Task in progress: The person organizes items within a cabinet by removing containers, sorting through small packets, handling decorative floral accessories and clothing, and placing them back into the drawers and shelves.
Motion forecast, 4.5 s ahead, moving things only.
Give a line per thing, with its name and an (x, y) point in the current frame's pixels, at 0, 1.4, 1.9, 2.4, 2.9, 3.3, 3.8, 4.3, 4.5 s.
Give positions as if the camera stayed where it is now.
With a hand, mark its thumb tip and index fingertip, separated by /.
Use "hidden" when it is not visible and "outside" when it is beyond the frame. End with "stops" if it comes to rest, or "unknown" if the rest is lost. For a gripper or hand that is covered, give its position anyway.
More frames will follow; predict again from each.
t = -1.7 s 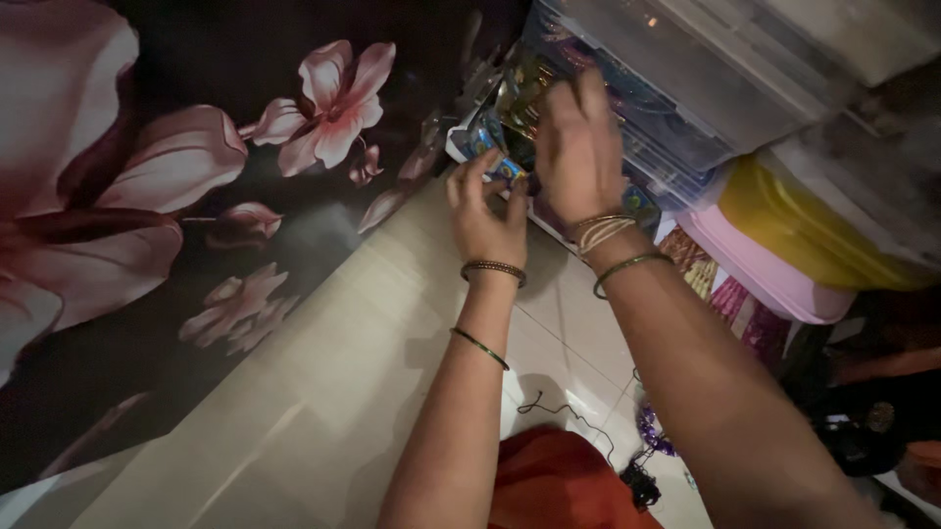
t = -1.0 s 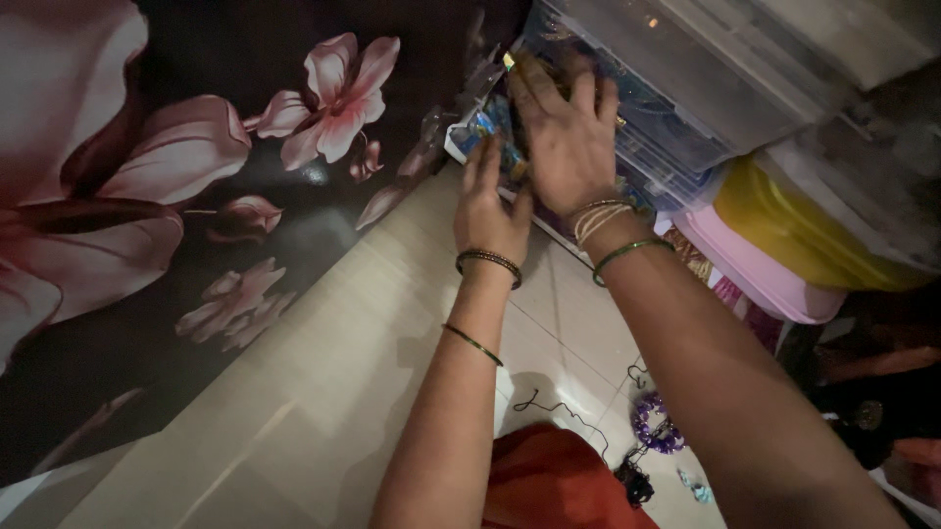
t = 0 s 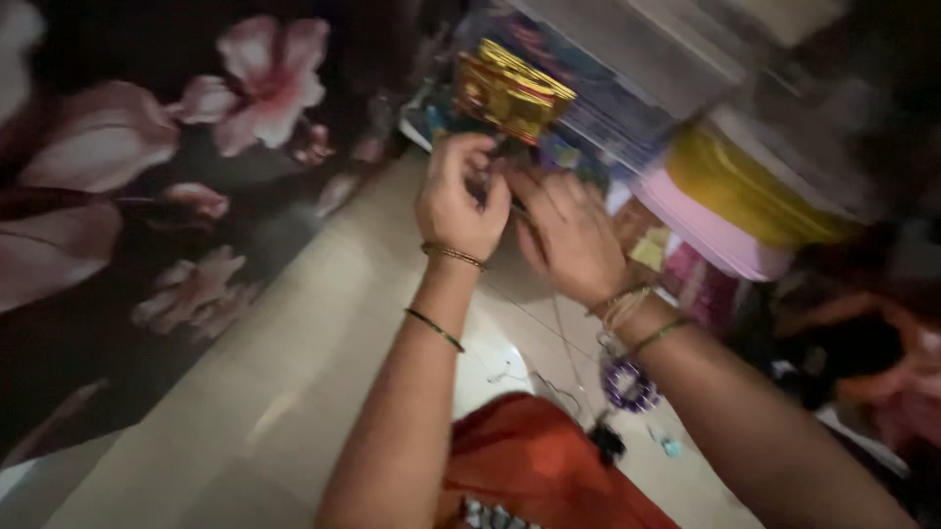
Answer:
small black corded hair accessory: (606, 441) (545, 413) (552, 441) (579, 411) (557, 349) (597, 173) (546, 201) stops
purple beaded scrunchie: (629, 384) (629, 384) (629, 384) (629, 384) (629, 384) (629, 384) (612, 402) (579, 346) (643, 228)
left hand: (500, 170)/(486, 144) (525, 387)/(524, 369) (537, 370)/(586, 370) (577, 428)/(582, 395) (536, 320)/(507, 284) (515, 269)/(518, 259) (586, 338)/(567, 308) (562, 337)/(546, 312) (527, 309)/(511, 290)
right hand: (521, 225)/(517, 169) (603, 481)/(588, 476) (668, 434)/(643, 453) (619, 390)/(549, 376) (544, 381)/(539, 370) (587, 183)/(592, 153) (622, 405)/(631, 399) (613, 393)/(616, 376) (641, 291)/(655, 269)

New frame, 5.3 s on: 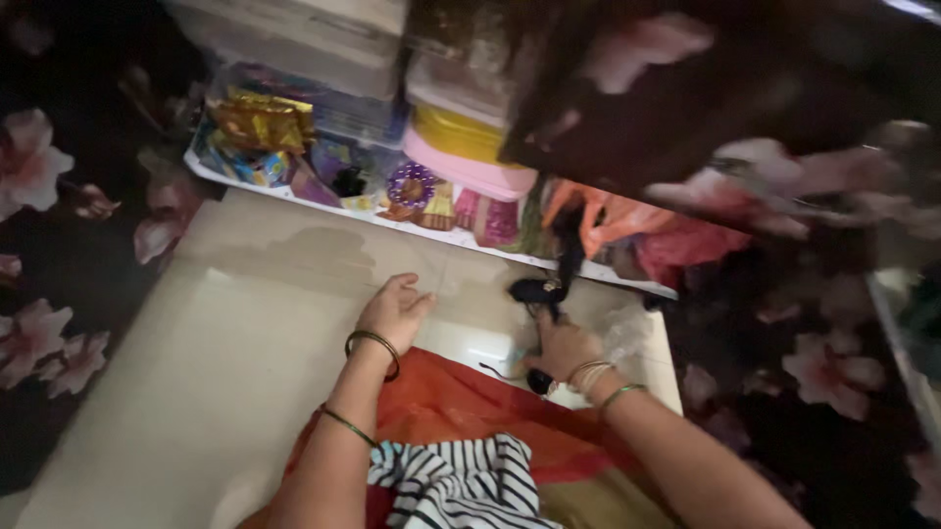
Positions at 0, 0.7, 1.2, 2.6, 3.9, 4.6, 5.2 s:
black hair braid with gold ornaments: (547, 294) (657, 446) (791, 439) outside outside outside (613, 477)
orange plastic bag: (610, 217) (610, 217) (618, 216) outside outside (511, 487) (525, 508)
left hand: (432, 300)/(414, 280) (598, 434)/(582, 392) (577, 264)/(569, 253) outside outside outside/(554, 498) outside/(527, 460)
right hand: (529, 361)/(541, 302) (682, 479)/(661, 412) (767, 403)/(750, 366) outside outside (600, 510)/(581, 450) (560, 499)/(662, 436)

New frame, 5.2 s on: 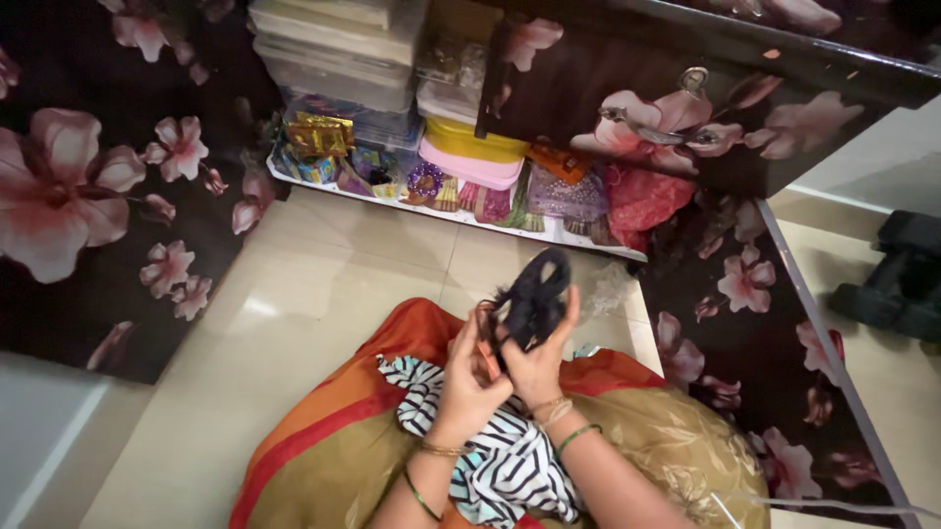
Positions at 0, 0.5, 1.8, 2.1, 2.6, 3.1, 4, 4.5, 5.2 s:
black hair braid with gold ornaments: (532, 304) (514, 345) (504, 350) (498, 367) (490, 355) (505, 356) (508, 344) (508, 344) (498, 332)
orange plastic bag: (485, 350) (482, 354) (487, 347) (494, 345) (486, 341) (506, 363) (521, 345) (521, 345) (511, 342)
small orange printed packet: (559, 162) (559, 162) (559, 162) (559, 162) (559, 162) (559, 162) (558, 191) (557, 206) (496, 345)
left hand: (509, 377)/(481, 307) (505, 381)/(492, 315) (482, 368)/(492, 332) (466, 350)/(466, 325) (463, 346)/(453, 327) (469, 341)/(470, 332) (512, 258)/(507, 239) (503, 275)/(496, 257) (476, 341)/(478, 339)
right hand: (505, 333)/(570, 289) (517, 379)/(512, 335) (500, 369)/(505, 363) (533, 365)/(516, 340) (519, 357)/(516, 355) (534, 359)/(540, 352) (543, 182)/(548, 178) (562, 217)/(564, 212) (496, 372)/(491, 357)

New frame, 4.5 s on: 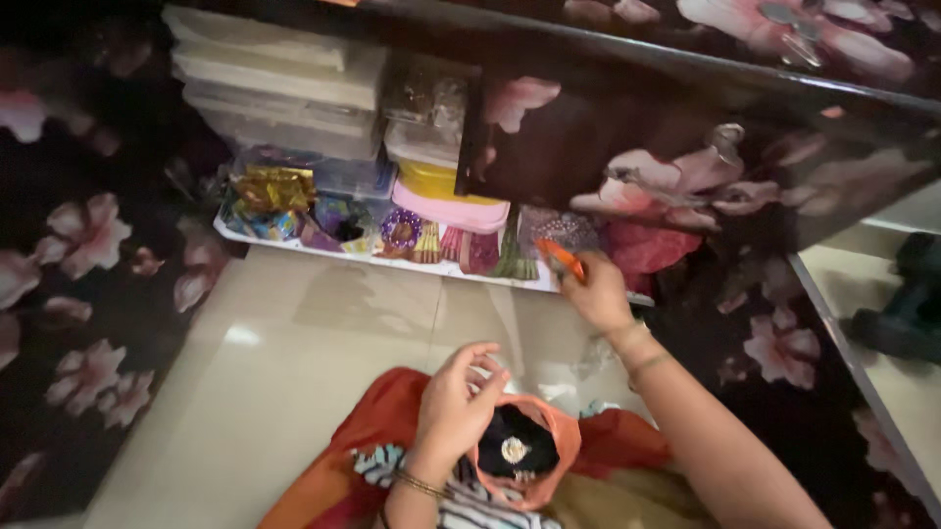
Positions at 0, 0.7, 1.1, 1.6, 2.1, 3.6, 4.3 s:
black hair braid with gold ornaments: (515, 445) (502, 435) (513, 454) (527, 479) hidden hidden hidden
orange plastic bag: (529, 453) (518, 433) (524, 429) (519, 441) (519, 441) (519, 441) (560, 466)
small orange printed packet: (562, 259) (501, 463) (517, 440) (527, 435) (527, 435) (527, 435) (547, 442)
clear pouch of purple beads: (559, 231) (559, 231) (559, 231) (559, 231) (534, 243) (569, 229) (569, 229)
pink plastic bag: (647, 250) (647, 250) (647, 250) (647, 250) (647, 250) (644, 255) (661, 278)
orange and white flower garland: hidden hidden hidden hidden hidden (640, 280) (625, 346)
pink flower hair garland: hidden hidden hidden hidden hidden (666, 326) (654, 386)
left hand: (505, 376)/(496, 348) (477, 472)/(479, 464) (499, 473)/(502, 467) (508, 358)/(496, 343) (506, 306)/(496, 293) (555, 296)/(540, 282) (566, 514)/(518, 389)
right hand: (569, 275)/(571, 269) (504, 503)/(496, 482) (518, 482)/(512, 455) (565, 320)/(563, 300) (540, 277)/(544, 248) (650, 285)/(675, 257) (631, 344)/(656, 308)

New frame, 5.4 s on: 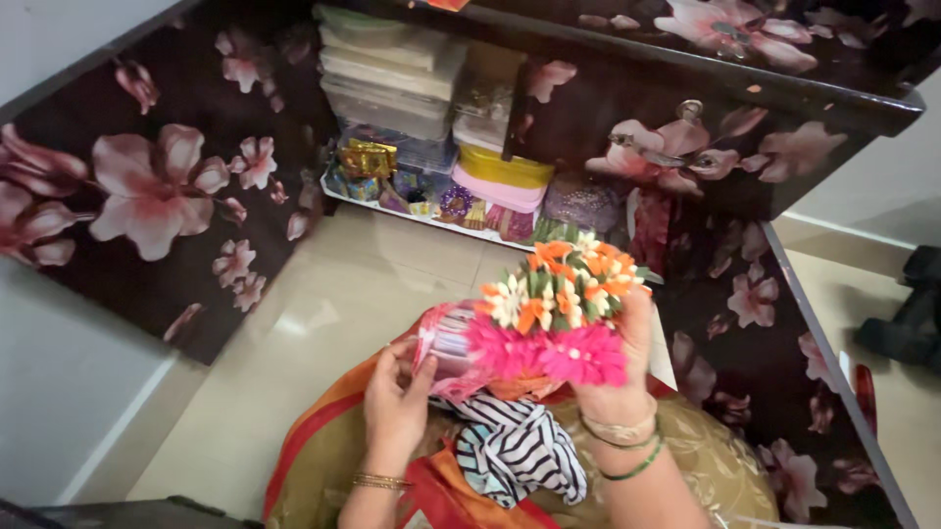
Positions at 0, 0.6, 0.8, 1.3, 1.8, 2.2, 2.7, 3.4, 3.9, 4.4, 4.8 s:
orange plastic bag: (518, 385) (518, 385) (518, 385) (518, 385) (518, 385) (518, 385) (518, 385) (518, 385) (518, 385) (518, 385) (538, 369)
pink plastic bag: (448, 350) (426, 320) (451, 312) (451, 324) (441, 324) (440, 334) (440, 346) (452, 348) (448, 352) (540, 288) (563, 332)
orange and white flower garland: (559, 285) (471, 325) (428, 374) (438, 373) (437, 338) (438, 347) hidden hidden hidden hidden hidden
pink flower hair garland: (547, 353) (479, 388) (465, 417) (468, 426) (465, 409) (461, 417) (444, 385) (437, 392) hidden hidden hidden
left hand: (431, 360)/(421, 345) (422, 366)/(413, 338) (416, 366)/(427, 343) (423, 366)/(428, 347) (429, 358)/(420, 340) (432, 369)/(414, 347) (428, 374)/(422, 359) (420, 367)/(417, 351) (455, 374)/(451, 349) (504, 360)/(496, 325) (501, 337)/(486, 350)
right hand: (636, 287)/(583, 253) (529, 308)/(489, 279) (454, 352)/(431, 304) (460, 376)/(443, 347) (476, 418)/(492, 349) (480, 408)/(470, 385) (467, 395)/(454, 374) (450, 389)/(446, 376) (451, 410)/(480, 318) (586, 297)/(593, 272) (580, 329)/(589, 310)

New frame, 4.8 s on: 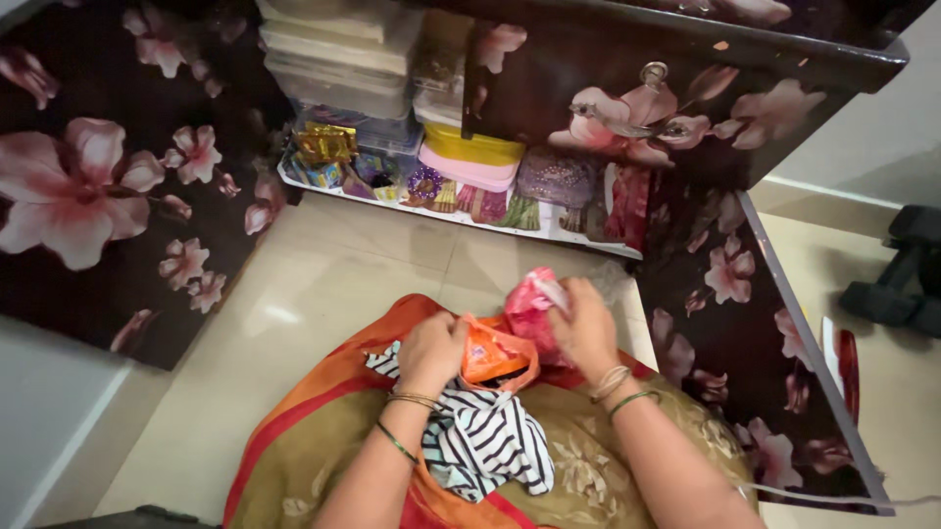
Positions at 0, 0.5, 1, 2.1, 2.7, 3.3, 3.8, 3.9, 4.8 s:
black hair braid with gold ornaments: (503, 379) hidden hidden hidden hidden (527, 290) (639, 205) (647, 191) hidden
orange plastic bag: (496, 359) (489, 356) (472, 359) (480, 350) (489, 305) (524, 260) (642, 176) (649, 174) (629, 177)
pink plastic bag: (538, 312) (503, 293) (490, 309) (511, 302) (516, 285) (554, 254) (663, 180) hidden hidden
left hand: (469, 321)/(455, 335) (472, 330)/(458, 326) (450, 331)/(454, 338) (455, 326)/(471, 322) (498, 345)/(455, 302) (535, 307)/(500, 250) (627, 217)/(603, 159) (637, 205)/(616, 157) (599, 182)/(589, 172)
right hand: (551, 310)/(559, 289) (508, 328)/(515, 300) (484, 348)/(512, 286) (500, 342)/(499, 303) (508, 318)/(532, 283) (551, 282)/(542, 278) (666, 208)/(662, 196) (667, 203)/(664, 195) (591, 192)/(599, 185)

